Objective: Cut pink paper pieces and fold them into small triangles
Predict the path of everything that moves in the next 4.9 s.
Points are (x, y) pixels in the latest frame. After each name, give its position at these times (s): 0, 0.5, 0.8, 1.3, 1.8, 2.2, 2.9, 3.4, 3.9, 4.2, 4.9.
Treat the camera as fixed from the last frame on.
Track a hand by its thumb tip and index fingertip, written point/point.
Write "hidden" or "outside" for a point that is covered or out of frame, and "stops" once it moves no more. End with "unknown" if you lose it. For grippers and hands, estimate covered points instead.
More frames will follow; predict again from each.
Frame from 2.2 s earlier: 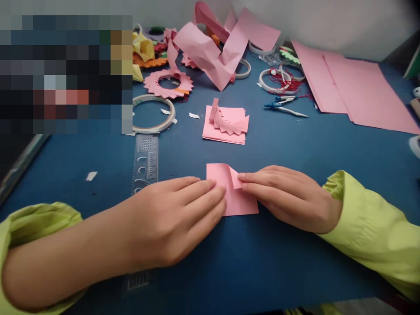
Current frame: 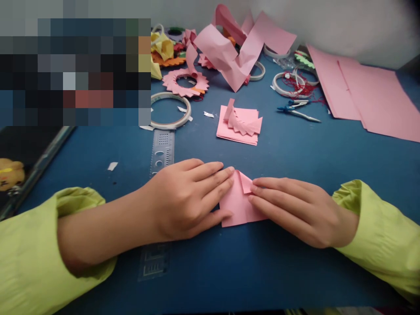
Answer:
left hand: (231, 210)/(235, 181) (233, 205)/(237, 182) (232, 205)/(236, 183) (232, 203)/(239, 182) (229, 200)/(242, 179) (229, 200)/(245, 180) (228, 201)/(243, 185) (226, 201)/(243, 187) (227, 201)/(241, 187) (227, 199)/(243, 187) (226, 191)/(224, 183)
right hand: (274, 213)/(252, 202) (269, 204)/(250, 196) (262, 187)/(256, 177) (264, 197)/(249, 185) (268, 202)/(251, 190) (264, 199)/(251, 186) (263, 200)/(254, 191) (258, 201)/(253, 192) (253, 196)/(238, 175) (259, 196)/(257, 194) (256, 199)/(256, 193)

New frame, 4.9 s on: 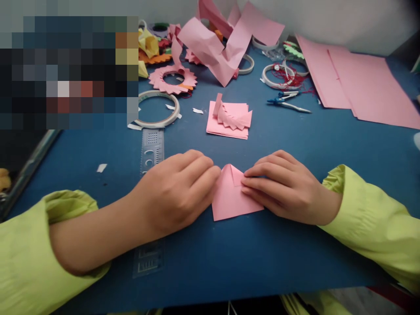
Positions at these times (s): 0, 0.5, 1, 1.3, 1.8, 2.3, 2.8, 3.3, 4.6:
left hand: (216, 185)/(215, 177) (219, 196)/(231, 180) (219, 195)/(231, 179) (221, 195)/(233, 180) (219, 200)/(234, 183) (216, 205)/(236, 197) (215, 186)/(227, 176) (218, 190)/(231, 182) (217, 190)/(230, 181)
right hand: (247, 191)/(247, 186) (247, 189)/(243, 180) (255, 179)/(240, 169) (254, 181)/(236, 171) (250, 183)/(233, 169) stops

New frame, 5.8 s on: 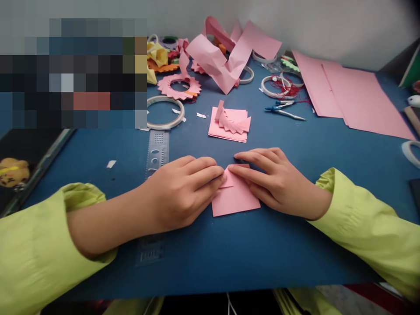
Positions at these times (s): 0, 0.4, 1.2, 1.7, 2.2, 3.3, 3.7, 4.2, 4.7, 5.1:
right hand: (248, 181)/(231, 169) (247, 182)/(230, 169) (248, 182)/(229, 169) (248, 181)/(243, 170) (253, 187)/(243, 185) (240, 198)/(238, 180) (239, 196)/(229, 166) (241, 186)/(234, 170) (251, 188)/(236, 177) (250, 192)/(235, 182)

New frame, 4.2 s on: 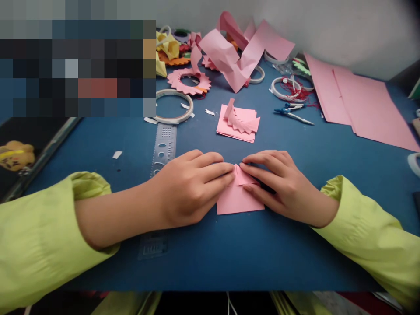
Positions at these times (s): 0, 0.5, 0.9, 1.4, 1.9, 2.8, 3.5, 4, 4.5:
small pink folding paper: (238, 190) (238, 190) (238, 191) (238, 192) (238, 192) (237, 183) (237, 182) (235, 179) (236, 178)
left hand: (223, 187)/(236, 177) (224, 187)/(238, 177) (223, 188)/(238, 177) (225, 189)/(237, 179) (225, 190)/(237, 180) (229, 200)/(225, 196) (224, 183)/(219, 193) (220, 180)/(221, 186) (227, 191)/(233, 188)
right hand: (247, 187)/(241, 170) (258, 189)/(243, 177) (257, 193)/(242, 182) (249, 191)/(235, 173) (250, 186)/(234, 174) (253, 199)/(252, 193) (248, 186)/(253, 187) (247, 195)/(248, 180) (247, 192)/(239, 174)

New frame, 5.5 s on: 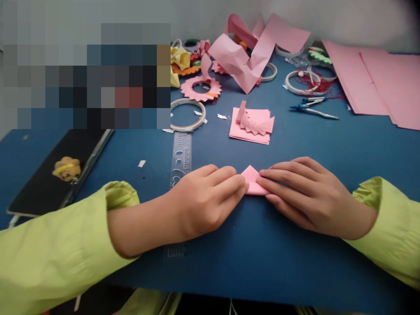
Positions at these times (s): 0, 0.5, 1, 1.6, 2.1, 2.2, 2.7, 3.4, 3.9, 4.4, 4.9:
left hand: (240, 193)/(245, 190) (240, 196)/(243, 193) (239, 200)/(248, 191) (244, 207)/(253, 194) (244, 207)/(252, 195) (244, 208)/(251, 195) (243, 219)/(245, 203) (244, 211)/(236, 212) (240, 202)/(234, 204) (236, 194)/(235, 194) (235, 184)/(229, 189)
right hand: (269, 197)/(259, 185) (269, 195)/(260, 184) (268, 198)/(263, 187) (268, 200)/(263, 189) (267, 201)/(263, 189) (267, 202)/(263, 190) (265, 204)/(263, 189) (261, 232)/(247, 195) (267, 217)/(279, 215) (270, 197)/(269, 197) (269, 185)/(275, 191)

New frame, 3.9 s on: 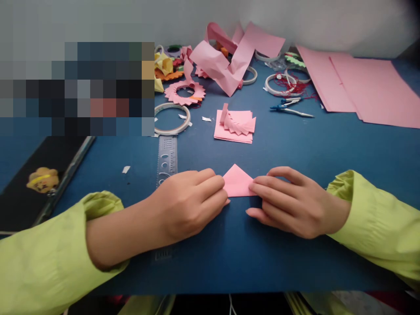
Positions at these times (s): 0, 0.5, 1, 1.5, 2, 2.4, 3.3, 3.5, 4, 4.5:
left hand: (226, 200)/(220, 202) (221, 192)/(221, 193) (220, 183)/(215, 188) (224, 198)/(232, 191) (224, 200)/(232, 192) (224, 212)/(230, 208) (219, 185)/(221, 186) (220, 181)/(218, 187) (219, 179)/(214, 186) (219, 179)/(215, 182)
right hand: (251, 212)/(263, 209) (254, 192)/(253, 192) (252, 182)/(259, 186) (252, 182)/(258, 184) (251, 191)/(252, 187) (253, 189)/(250, 185) (254, 186)/(256, 187) (254, 186)/(255, 188) (253, 186)/(255, 189) (250, 209)/(235, 193)

